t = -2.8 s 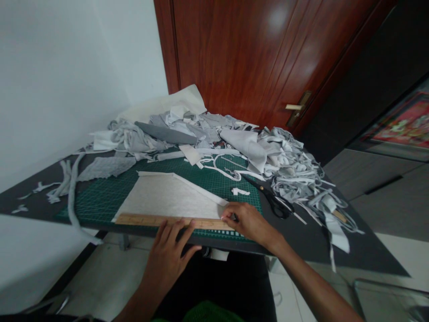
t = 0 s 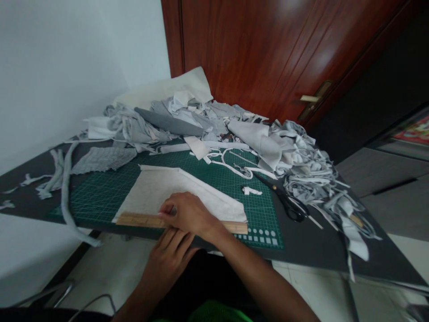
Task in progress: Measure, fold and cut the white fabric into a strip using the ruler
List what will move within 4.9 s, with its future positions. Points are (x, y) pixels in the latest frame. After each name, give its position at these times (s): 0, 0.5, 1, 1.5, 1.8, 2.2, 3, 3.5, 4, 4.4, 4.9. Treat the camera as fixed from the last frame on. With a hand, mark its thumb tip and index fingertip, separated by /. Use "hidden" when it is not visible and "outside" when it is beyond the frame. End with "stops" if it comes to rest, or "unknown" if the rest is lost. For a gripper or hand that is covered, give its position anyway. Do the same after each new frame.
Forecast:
pink tailor's chalk: (162, 214) (173, 214) (181, 215) (198, 217) (213, 217) (227, 218) (236, 208) (235, 208) hidden hidden hidden
left hand: (192, 243)/(193, 236) (192, 241)/(196, 232) (194, 243)/(196, 229) (194, 243)/(198, 224) (194, 243)/(199, 224) (195, 243)/(198, 223) (193, 244)/(201, 224) (171, 241)/(174, 221) (170, 240)/(173, 228) (172, 242)/(166, 230) (172, 240)/(167, 228)
right hand: (159, 216)/(161, 216) (173, 217)/(173, 217) (181, 218)/(181, 217) (198, 222)/(199, 221) (215, 219)/(213, 222) (229, 220)/(227, 221) (236, 209)/(233, 203) (233, 209)/(229, 211) (135, 209)/(137, 208) (123, 214)/(128, 214) (132, 216)/(136, 214)

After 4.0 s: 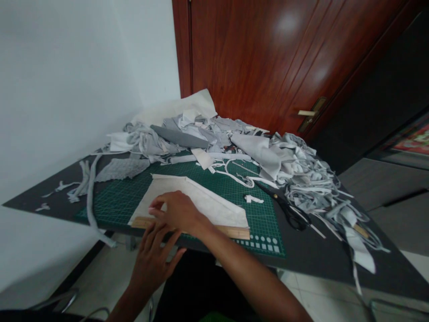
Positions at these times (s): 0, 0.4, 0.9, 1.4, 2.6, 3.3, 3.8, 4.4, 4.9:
pink tailor's chalk: hidden hidden hidden hidden (228, 222) (231, 222) (191, 209) hidden hidden
left hand: (178, 243)/(181, 232) (180, 245)/(175, 234) (179, 243)/(176, 231) (179, 243)/(176, 230) (173, 238)/(179, 224) (171, 236)/(178, 225) (177, 241)/(179, 225) stops
right hand: (150, 212)/(151, 212) (138, 217)/(142, 217) (146, 219)/(149, 218) (160, 224)/(164, 220) (227, 223)/(225, 224) (231, 223)/(228, 226) (188, 211)/(189, 213) (145, 213)/(148, 213) (140, 214)/(142, 214)

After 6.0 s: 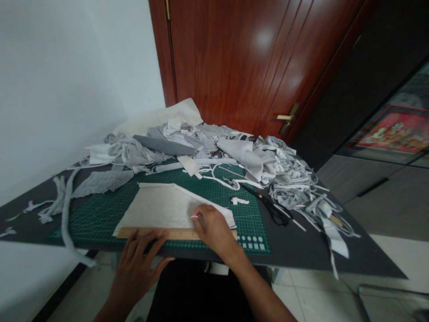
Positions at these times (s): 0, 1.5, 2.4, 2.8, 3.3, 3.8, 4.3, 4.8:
white fabric piece: (169, 207) (175, 207) (188, 196) (188, 196) (182, 196) (182, 206) (179, 210) (178, 206)
wooden ruler: (177, 234) (176, 247) (207, 241) (256, 208) (236, 180) stops
pink tailor's chalk: (194, 216) (251, 211) (259, 211) stops
left hand: (167, 250)/(167, 235) (162, 252)/(161, 233) (189, 240)/(204, 238) (216, 207)/(221, 195) (207, 219)/(213, 209) (207, 225)/(212, 217) (203, 226)/(209, 218) (202, 231)/(214, 211)
right hand: (194, 219)/(191, 220) (254, 213)/(250, 213) (235, 265)/(223, 250) (267, 224)/(260, 210) (240, 182)/(236, 178) (213, 217)/(208, 215) (214, 217)/(209, 219) (210, 205)/(213, 203)

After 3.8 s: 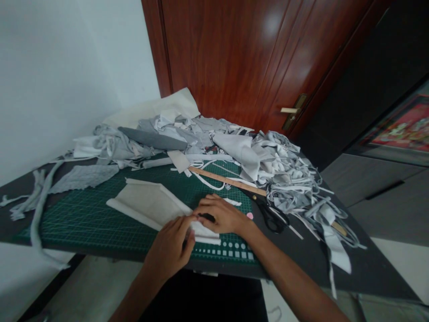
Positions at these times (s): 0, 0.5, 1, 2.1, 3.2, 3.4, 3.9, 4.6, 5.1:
white fabric piece: (160, 209) (158, 214) (157, 209) (171, 218) (202, 201) (201, 201) (194, 198) (199, 202) (200, 206)
left hand: (191, 230)/(197, 221) (186, 231)/(194, 221) (184, 236)/(199, 215) (182, 266)/(196, 253) (203, 243)/(219, 233) (203, 243)/(218, 232) (219, 237)/(221, 240) (214, 257)/(228, 239) (214, 257)/(227, 240)
right hand: (197, 221)/(192, 219) (200, 220)/(194, 223) (198, 206)/(201, 205) (203, 201)/(196, 201) (221, 187)/(216, 187) (222, 187)/(218, 187) (204, 205)/(195, 203) (210, 200)/(203, 201) (239, 186)/(237, 180)

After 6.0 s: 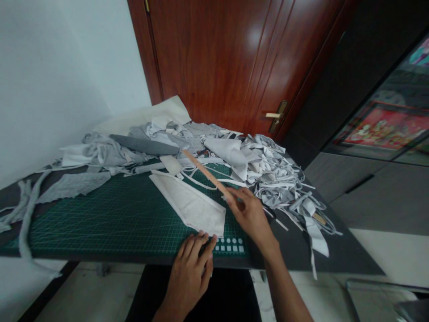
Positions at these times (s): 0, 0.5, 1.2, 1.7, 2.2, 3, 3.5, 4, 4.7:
white fabric piece: (192, 207) (183, 197) (181, 206) (181, 207) (182, 207) (184, 203) (171, 209) (170, 206) (177, 203)
wooden ruler: (220, 186) (205, 215) (204, 216) (204, 215) (204, 216) (205, 221) (202, 233) (202, 231) (178, 229)
left hand: (207, 255)/(219, 236) (193, 224)/(199, 228) (170, 224)/(166, 234) (177, 231)/(181, 231) (191, 240)/(200, 228) (186, 248)/(201, 236) (186, 245)/(198, 240) (197, 235)/(208, 226) (180, 234)/(190, 225)
right hand: (230, 199)/(226, 190) (211, 225)/(205, 213) (212, 226)/(206, 213) (212, 227)/(206, 212) (212, 226)/(206, 213) (216, 235)/(210, 224) (219, 247)/(209, 235) (208, 216)/(205, 213) (215, 203)/(212, 197)

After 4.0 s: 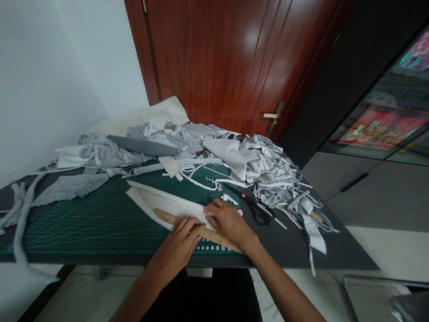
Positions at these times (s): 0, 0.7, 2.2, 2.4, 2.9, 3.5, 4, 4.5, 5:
white fabric piece: (170, 207) (176, 204) (181, 206) (181, 206) (181, 207) (180, 207) stops
wooden ruler: (202, 232) (178, 230) (178, 234) (177, 236) (176, 240) (176, 234) (178, 231) (177, 231) (174, 235)
left hand: (197, 236)/(208, 226) (179, 234)/(190, 226) (206, 251)/(220, 237) (211, 258)/(218, 241) (214, 272)/(214, 248) (213, 250)/(212, 247) (210, 243)/(212, 246) (206, 239)/(217, 238) (210, 232)/(214, 236)
right hand: (208, 217)/(204, 214) (214, 203)/(211, 198) stops

